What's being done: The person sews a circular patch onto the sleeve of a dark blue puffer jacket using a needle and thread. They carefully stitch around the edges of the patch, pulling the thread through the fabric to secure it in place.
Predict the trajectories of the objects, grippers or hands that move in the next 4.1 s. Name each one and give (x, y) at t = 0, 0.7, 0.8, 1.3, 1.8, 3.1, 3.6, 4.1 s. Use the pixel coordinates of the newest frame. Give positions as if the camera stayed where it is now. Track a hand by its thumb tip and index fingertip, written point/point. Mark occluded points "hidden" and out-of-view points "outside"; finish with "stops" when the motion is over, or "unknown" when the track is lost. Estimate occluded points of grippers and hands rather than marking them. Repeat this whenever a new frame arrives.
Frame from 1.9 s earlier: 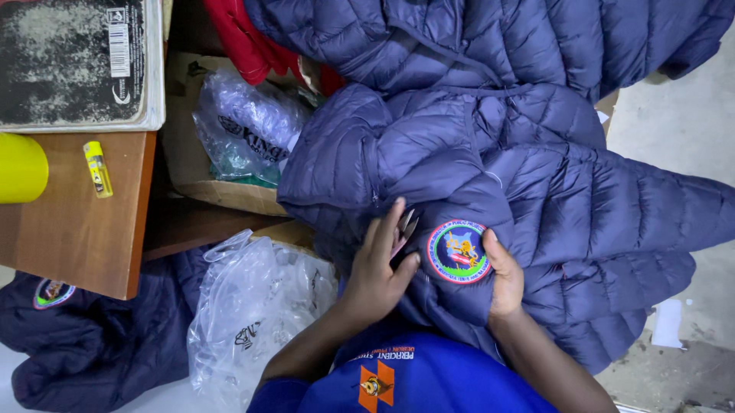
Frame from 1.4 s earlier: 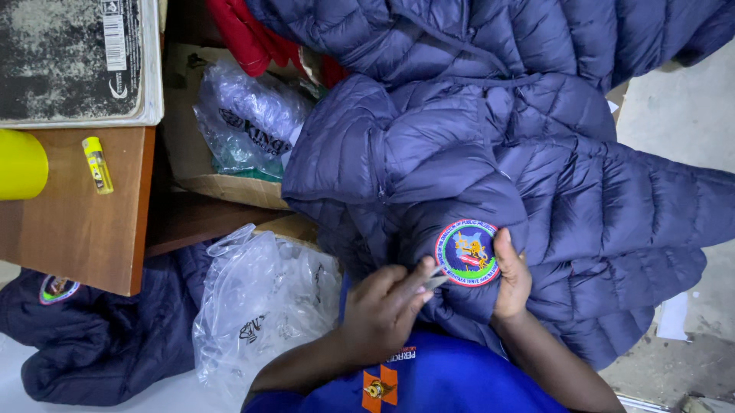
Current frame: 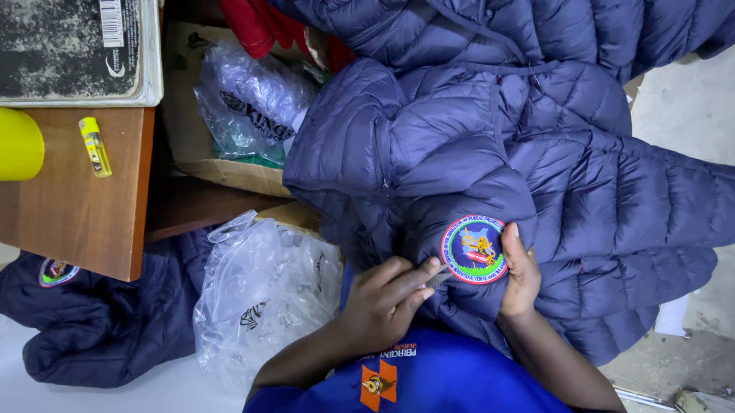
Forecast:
pink thread snips: (427, 282) (422, 278) (422, 278) (424, 277) (420, 275) (418, 269) stops
left hand: (429, 289)/(436, 262) (423, 282)/(427, 261) (422, 284)/(426, 263) (424, 280)/(430, 262) (424, 281)/(425, 253) (420, 274)/(425, 256) stops
right hand: (511, 224)/(486, 215) (512, 232)/(488, 225) (513, 232)/(489, 225) (510, 229)/(485, 228) (509, 236)/(489, 230) (502, 228)/(456, 228) (502, 228)/(456, 229) (500, 229)/(461, 231)

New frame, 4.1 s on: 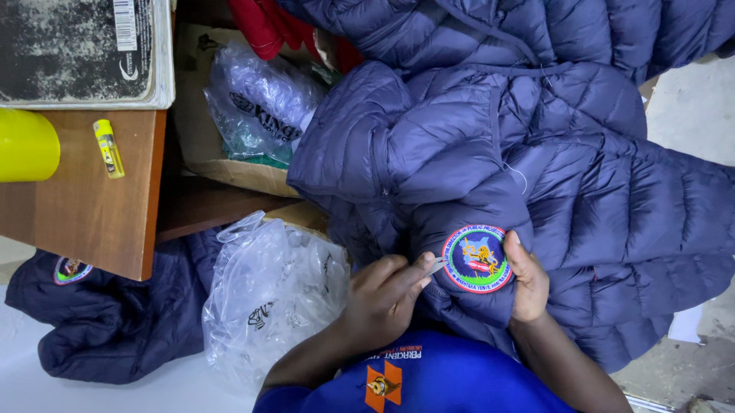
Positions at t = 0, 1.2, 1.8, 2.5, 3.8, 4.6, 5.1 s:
left hand: (426, 277)/(429, 259) (419, 279)/(427, 255) (418, 282)/(428, 255) (415, 281)/(425, 255) stops
right hand: (510, 233)/(470, 234) (510, 235)/(467, 238) (509, 235)/(463, 238) (507, 237)/(470, 236) (491, 242)/(464, 234) stops

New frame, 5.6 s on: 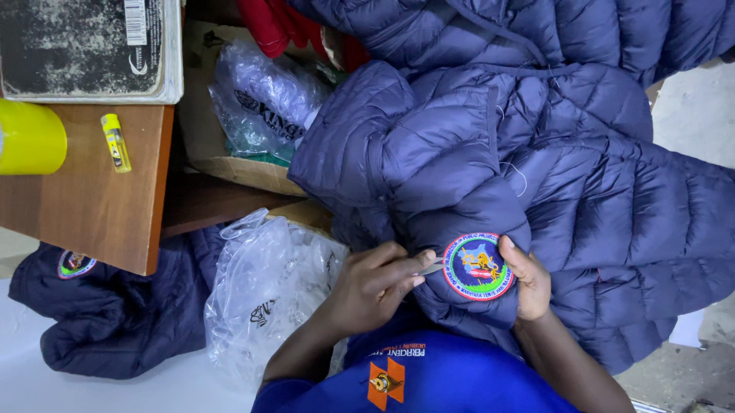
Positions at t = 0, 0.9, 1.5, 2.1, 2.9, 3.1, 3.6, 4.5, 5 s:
dark blue puffer jacket with round patch: (495, 200) (495, 201) (510, 200) (519, 201) (520, 206) (519, 205) (514, 204) stops
pink thread snips: (421, 271) (422, 269) (412, 285) (463, 283) (460, 290) (461, 285) (462, 311) (463, 302) (459, 300)
left hand: (421, 275)/(433, 260) (427, 274)/(441, 264) (429, 304)/(431, 265) (481, 296)/(489, 244) (459, 294)/(474, 272) (460, 292)/(474, 265) (470, 312)/(472, 286) (469, 311)/(465, 281) (464, 306)/(467, 288)
right hand: (502, 241)/(485, 233) (501, 244)/(484, 236) (533, 238)/(478, 241) (511, 236)/(472, 236) (505, 263)/(491, 236) (504, 267)/(491, 240) (504, 269)/(498, 239) (503, 268)/(505, 238) (503, 271)/(505, 234)

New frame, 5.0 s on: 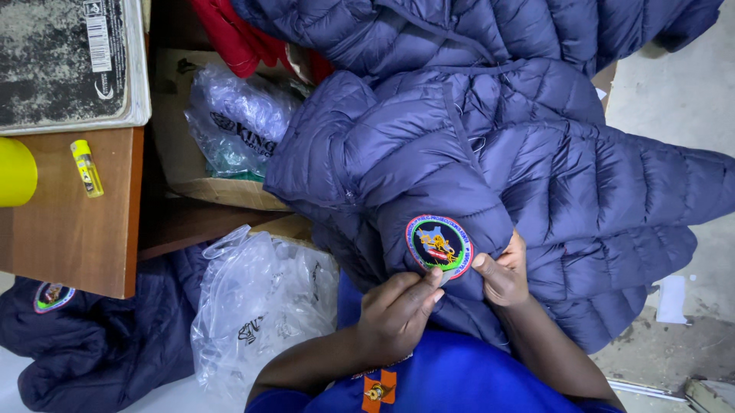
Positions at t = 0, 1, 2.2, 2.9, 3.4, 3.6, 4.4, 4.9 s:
pink thread snips: (432, 287) (419, 263) (414, 257) (399, 297) (374, 272) (376, 261) (395, 242) (402, 285)
left hand: (438, 292)/(437, 273) (420, 277)/(447, 259) (428, 260)/(443, 255) (440, 301)/(441, 283) (372, 232)/(366, 195) (387, 243)/(391, 205) (413, 241)/(411, 210) (417, 262)/(424, 245)
right hand: (474, 256)/(474, 222) (476, 257)/(471, 241) (469, 256)/(466, 236) (485, 233)/(471, 212) (491, 230)/(472, 211) (488, 241)/(474, 212) (489, 232)/(472, 215) (491, 230)/(473, 211)

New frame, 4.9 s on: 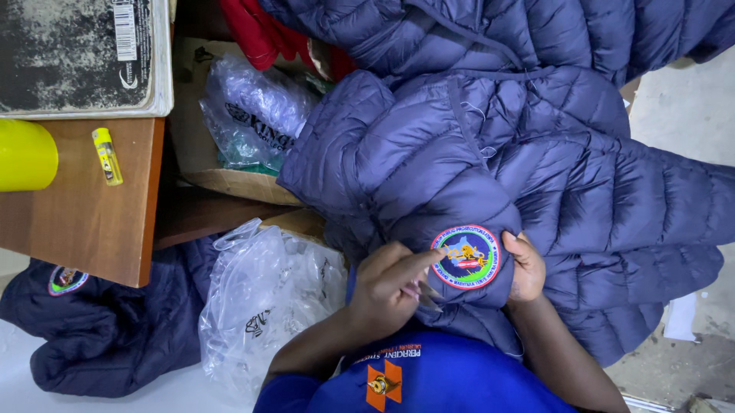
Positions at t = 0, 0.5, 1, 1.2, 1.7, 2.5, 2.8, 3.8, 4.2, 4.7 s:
dark blue puffer jacket with round patch: (488, 202) (488, 204) (487, 202) (487, 203) (487, 204) (485, 178) (463, 180) (494, 207) (491, 207) (484, 207)
pink thread snips: (418, 294) (432, 283) (429, 281) (431, 280) (435, 272) (345, 229) (79, 238) (89, 243) stops
yellow lighter: (107, 156) (107, 156) (107, 156) (107, 156) (107, 156) (107, 156) (107, 156) (426, 238) (423, 252) (415, 248)
left hand: (431, 270)/(441, 253) (433, 292)/(435, 254) (434, 288)/(427, 257) (438, 286)/(431, 256) (438, 280)/(434, 257) (361, 236)/(347, 207) (103, 229)/(94, 225) (430, 252)/(439, 248) (426, 236)/(422, 266) (421, 233)/(402, 266)
right hand: (504, 239)/(486, 219) (509, 238)/(473, 236) (511, 239)/(478, 234) (512, 240)/(472, 240) (511, 239)/(466, 241) (550, 243)/(552, 221) (527, 233)/(518, 201) (526, 233)/(512, 213) (522, 229)/(504, 220) (513, 224)/(493, 217)

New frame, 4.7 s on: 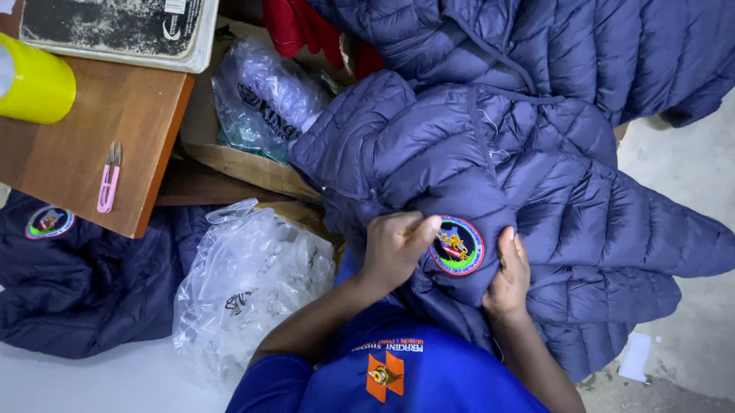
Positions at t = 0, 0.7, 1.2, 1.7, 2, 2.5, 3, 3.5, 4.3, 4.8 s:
dark blue puffer jacket with round patch: (488, 212) (486, 212) (487, 210) (489, 210) (490, 210) (488, 212) (489, 214) (477, 196) (494, 213) (502, 210)
yellow lighter: (430, 233) (430, 232) (431, 242) (432, 253) (434, 244) (435, 234) (438, 206) (153, 125) (153, 112) (153, 112)
left hand: (438, 218)/(414, 248) (435, 213)/(413, 245) (440, 221)/(418, 240) (449, 250)/(429, 262) (450, 242)/(430, 254) (452, 229)/(428, 243) (444, 230)/(452, 235) (174, 132)/(141, 109) (420, 254)/(406, 245) (428, 224)/(429, 214)
right hand: (512, 231)/(494, 223) (513, 234)/(495, 224) (517, 233)/(498, 222) (517, 233)/(499, 218) (519, 235)/(500, 224) (513, 238)/(496, 230) (493, 250)/(478, 235) (417, 278)/(420, 270) (476, 282)/(485, 284) (470, 291)/(460, 290)

